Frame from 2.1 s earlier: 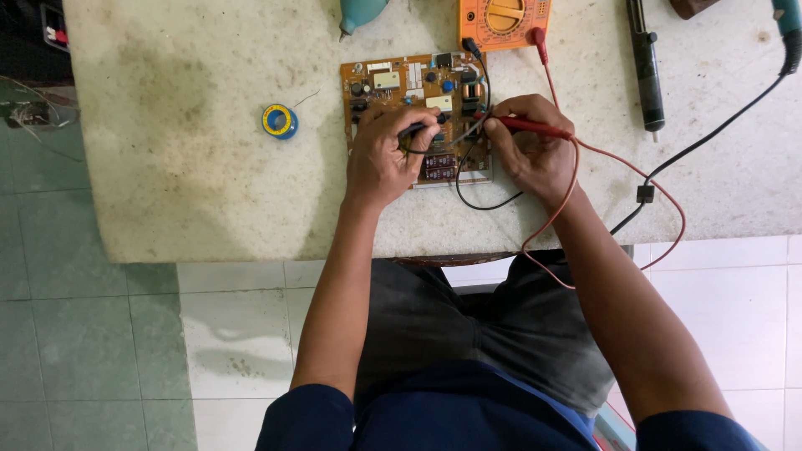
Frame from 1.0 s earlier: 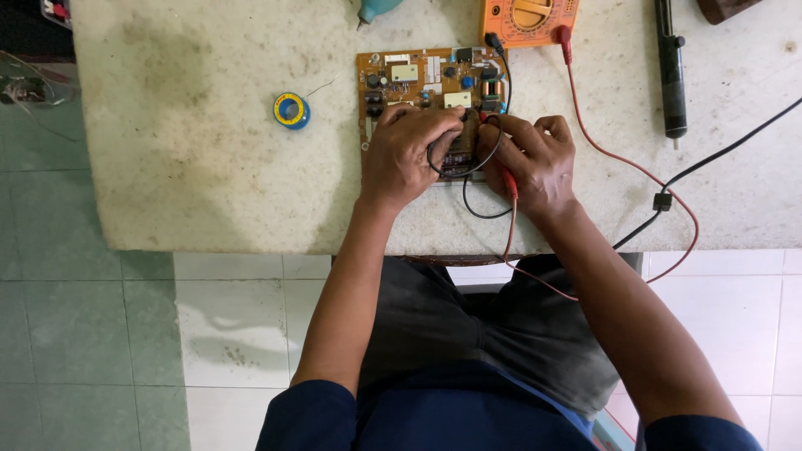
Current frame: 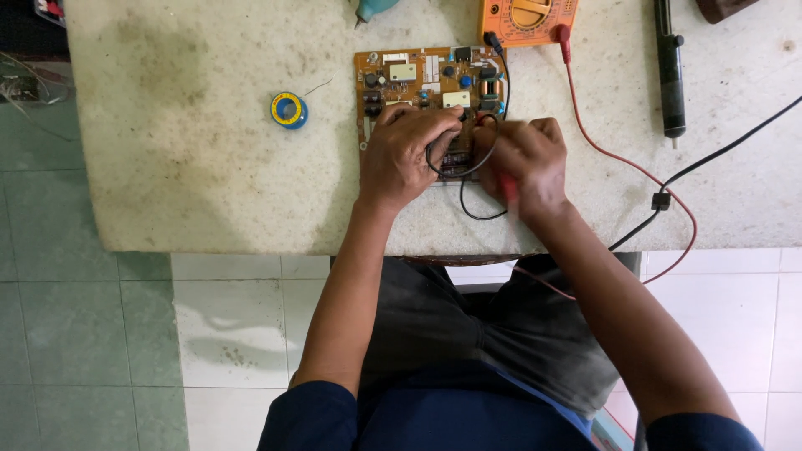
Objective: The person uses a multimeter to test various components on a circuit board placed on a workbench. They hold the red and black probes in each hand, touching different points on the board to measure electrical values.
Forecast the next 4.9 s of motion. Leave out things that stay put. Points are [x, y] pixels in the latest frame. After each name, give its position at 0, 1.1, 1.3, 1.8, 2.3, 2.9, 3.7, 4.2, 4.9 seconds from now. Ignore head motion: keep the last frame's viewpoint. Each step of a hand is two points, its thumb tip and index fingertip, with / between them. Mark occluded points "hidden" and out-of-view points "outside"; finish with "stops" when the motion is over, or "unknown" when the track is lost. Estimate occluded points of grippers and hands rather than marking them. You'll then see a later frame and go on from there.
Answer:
red multimeter probe: [499, 163] [546, 74] [546, 76] [547, 80] [547, 87] [544, 107] [525, 95] [527, 81] [543, 76]
left hand: [452, 129]/[461, 122] [438, 137]/[450, 128] [447, 131]/[452, 128] [450, 128]/[453, 124] [451, 127]/[451, 122] [448, 134]/[444, 128] stops
right hand: [481, 145]/[481, 132] [504, 88]/[529, 72] [505, 89]/[529, 73] [508, 91]/[531, 77] [519, 87]/[537, 76] [517, 111]/[532, 98] [500, 104]/[506, 92] [497, 96]/[508, 83] [505, 93]/[519, 81]

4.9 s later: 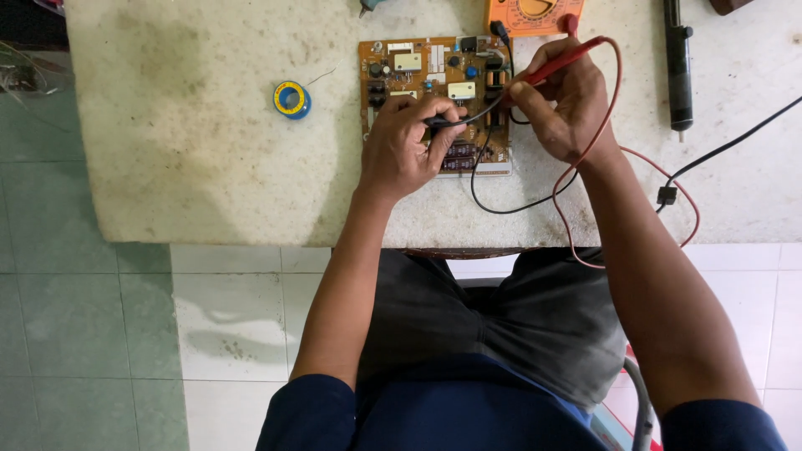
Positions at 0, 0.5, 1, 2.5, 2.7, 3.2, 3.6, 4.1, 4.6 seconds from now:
red multimeter probe: [553, 66] [554, 69] [569, 65] [554, 137] [553, 137] [552, 138] [551, 139] [552, 138] [547, 148]
right hand: [513, 84]/[528, 71] [514, 85]/[530, 69] [528, 73]/[550, 53] [520, 132]/[539, 130] stops

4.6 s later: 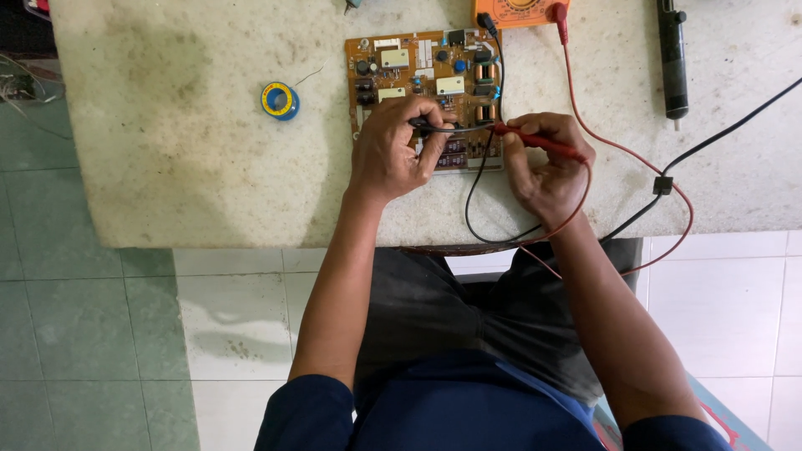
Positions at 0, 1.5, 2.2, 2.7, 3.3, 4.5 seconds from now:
red multimeter probe: [538, 142] [520, 139] [526, 141] [521, 140] [513, 134] [511, 133]
black multimeter probe: [426, 123] [401, 118] [396, 117] [401, 116] [406, 114] [409, 114]
left hand: [452, 125]/[441, 127] [419, 116]/[408, 115] [418, 118]/[407, 115] [420, 120]/[412, 117] [424, 108]/[417, 111] [430, 108]/[421, 113]
right hand: [506, 130]/[526, 128] [493, 135]/[512, 127] [497, 137]/[518, 130] [491, 138]/[511, 131] [487, 128]/[498, 121] [489, 126]/[500, 121]

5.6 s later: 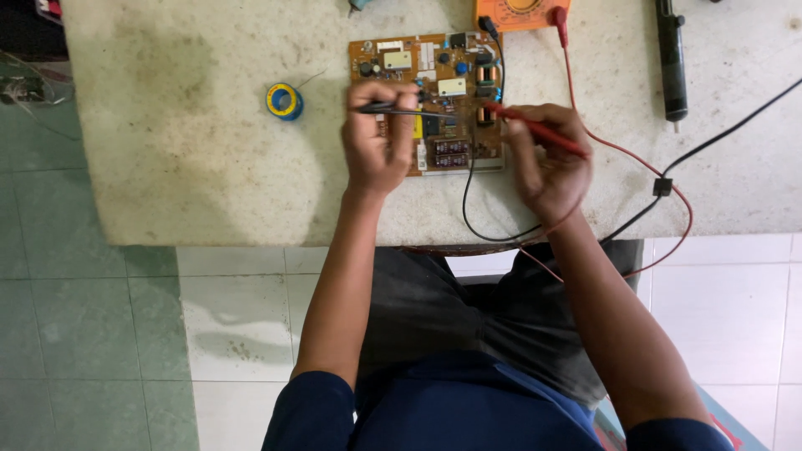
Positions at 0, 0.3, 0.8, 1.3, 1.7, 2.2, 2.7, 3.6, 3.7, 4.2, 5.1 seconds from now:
brown circuit board: [426, 105] [426, 105] [426, 104] [414, 118] [422, 109] stops
red multimeter probe: [538, 129] [565, 123] [525, 118] [532, 124] [553, 118] stops
black multimeter probe: [377, 106] [309, 115] [332, 120] [307, 119] stops
left hand: [407, 101]/[393, 97] [322, 108]/[322, 100] [337, 102]/[347, 94] [341, 116]/[302, 95] [339, 115]/[306, 94] [340, 112]/[309, 96] stops
right hand: [511, 122]/[524, 114] [554, 108]/[548, 95] [485, 132]/[503, 120] [477, 140]/[512, 124] [491, 141]/[536, 132] stops

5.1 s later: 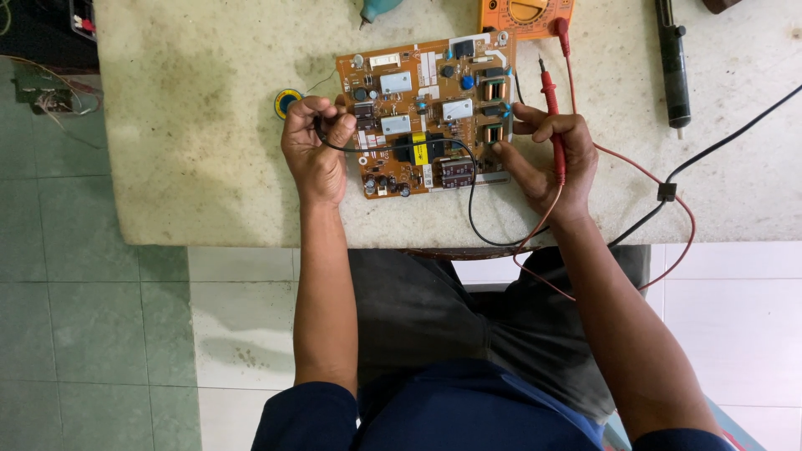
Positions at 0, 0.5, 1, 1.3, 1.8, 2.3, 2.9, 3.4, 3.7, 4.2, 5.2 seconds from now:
red multimeter probe: [554, 125] [554, 126] [554, 126] [554, 125] [555, 125] [556, 127] [540, 132] [533, 132] [543, 125] [546, 131] [556, 143]
black multimeter probe: [321, 123] [321, 122] [321, 122] [321, 123] [319, 122] [315, 131] [334, 125] [329, 141] [337, 128] [336, 159] [374, 174]
left hand: [353, 118]/[325, 104] [353, 118]/[325, 103] [352, 119]/[325, 104] [352, 117]/[325, 104] [343, 115]/[324, 103] [328, 110]/[338, 102] [322, 127]/[346, 110] [329, 136]/[350, 110] [322, 133]/[352, 111] [345, 157]/[354, 131] [397, 174]/[390, 170]
right hand: [490, 144]/[537, 139] [490, 144]/[537, 140] [491, 144]/[538, 140] [490, 145]/[537, 139] [490, 144]/[537, 139] [491, 142]/[538, 140] [493, 148]/[519, 141] [493, 147]/[515, 142] [494, 143]/[523, 131] [536, 136]/[523, 119] [529, 155]/[528, 142]

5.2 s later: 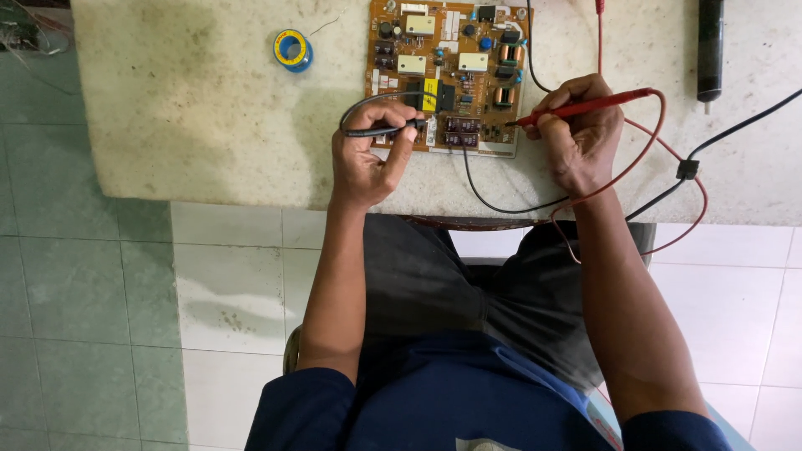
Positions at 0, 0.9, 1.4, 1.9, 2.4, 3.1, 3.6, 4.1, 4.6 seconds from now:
red multimeter probe: [583, 108] [577, 106] [578, 106] [577, 107] [578, 107] [584, 109] [575, 109] [570, 113] [562, 114]
right hand: [551, 119]/[552, 105] [547, 116]/[547, 105] [547, 116]/[547, 106] [546, 117]/[545, 107] [546, 116]/[545, 106] [552, 116]/[553, 105] [542, 118]/[545, 105] [535, 120]/[541, 107] [531, 121]/[536, 110]

